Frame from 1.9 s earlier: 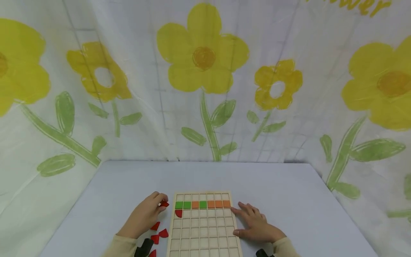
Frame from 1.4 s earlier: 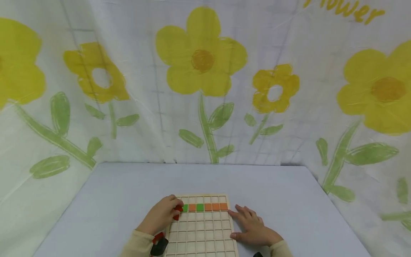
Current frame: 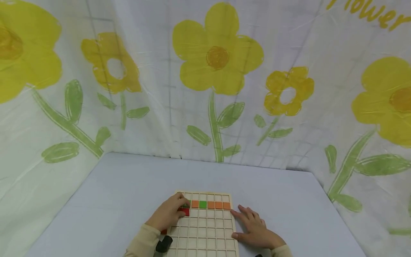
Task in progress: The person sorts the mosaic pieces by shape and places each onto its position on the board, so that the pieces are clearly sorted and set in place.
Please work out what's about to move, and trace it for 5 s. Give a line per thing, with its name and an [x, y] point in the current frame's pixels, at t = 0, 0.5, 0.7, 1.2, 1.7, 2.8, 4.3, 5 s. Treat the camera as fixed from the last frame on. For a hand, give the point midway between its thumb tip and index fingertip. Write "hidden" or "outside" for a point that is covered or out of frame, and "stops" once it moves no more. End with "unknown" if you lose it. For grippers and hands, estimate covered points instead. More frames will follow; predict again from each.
red quarter-circle mosaic piece: [155, 222] [155, 222] [155, 222] [155, 222] [155, 222] [154, 220] [194, 210] [194, 212]
left hand: [185, 211] [185, 209] [182, 207] [155, 220] [154, 226] [154, 224] [195, 213] [193, 212]

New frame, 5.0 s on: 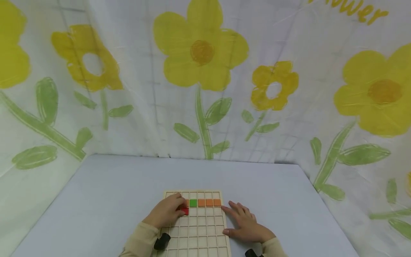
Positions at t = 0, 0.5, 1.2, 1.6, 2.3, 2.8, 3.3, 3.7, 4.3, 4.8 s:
red quarter-circle mosaic piece: [152, 232] [152, 232] [152, 232] [152, 232] [151, 224] [175, 212] [193, 211] stops
left hand: [184, 211] [183, 210] [155, 222] [149, 234] [153, 227] [175, 216] [194, 213] [194, 213] [193, 212] [161, 227]

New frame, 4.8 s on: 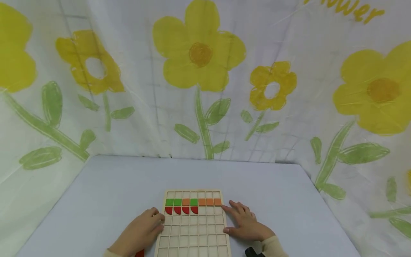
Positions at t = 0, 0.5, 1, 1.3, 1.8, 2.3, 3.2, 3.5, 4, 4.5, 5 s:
red quarter-circle mosaic piece: hidden [145, 238] [143, 238] [143, 235] [140, 235] [139, 233] [184, 208] [201, 208] [207, 210] [209, 209] [205, 212]
left hand: [162, 226] [147, 242] [144, 238] [144, 237] [144, 236] [142, 234] [184, 211] [202, 211] [206, 213] [208, 210] [204, 214]

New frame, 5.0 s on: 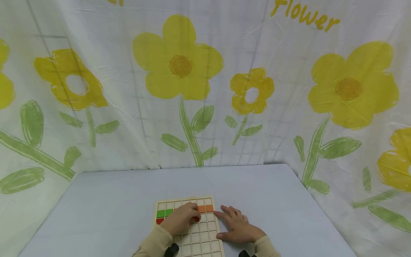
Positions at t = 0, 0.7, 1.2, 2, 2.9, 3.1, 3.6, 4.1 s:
red quarter-circle mosaic piece: hidden hidden hidden outside outside [141, 250] [177, 222] hidden
left hand: [196, 221] [194, 217] [169, 220] outside outside [143, 253] [178, 225] unknown

